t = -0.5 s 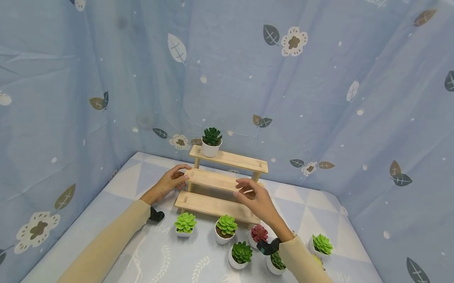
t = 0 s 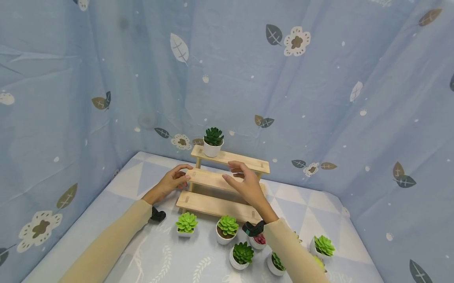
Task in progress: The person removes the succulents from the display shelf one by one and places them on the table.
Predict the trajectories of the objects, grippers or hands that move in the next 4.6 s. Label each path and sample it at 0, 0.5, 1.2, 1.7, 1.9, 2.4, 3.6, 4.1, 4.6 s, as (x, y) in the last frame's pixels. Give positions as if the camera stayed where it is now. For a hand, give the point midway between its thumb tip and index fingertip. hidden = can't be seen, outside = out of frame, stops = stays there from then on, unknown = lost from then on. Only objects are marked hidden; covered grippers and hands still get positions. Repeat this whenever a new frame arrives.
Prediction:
dark green succulent in white pot: (214, 142) (214, 142) (214, 142) (213, 142) (213, 142) (213, 143) (213, 152) (211, 163) (210, 178)
right hand: (224, 169) (219, 158) (216, 149) (214, 142) (214, 141) (214, 142) (212, 151) (211, 163) (212, 177)

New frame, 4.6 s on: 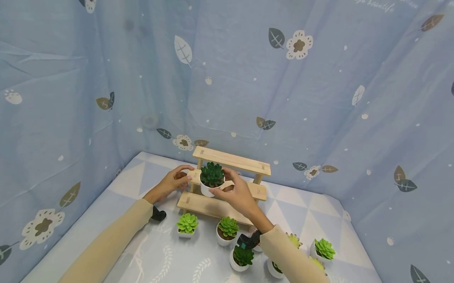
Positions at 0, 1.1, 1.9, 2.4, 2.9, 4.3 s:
dark green succulent in white pot: (211, 179) (206, 210) (201, 230) (200, 245) (196, 254) (202, 252)
right hand: (213, 178) (208, 209) (202, 229) (200, 242) (198, 252) (203, 251)

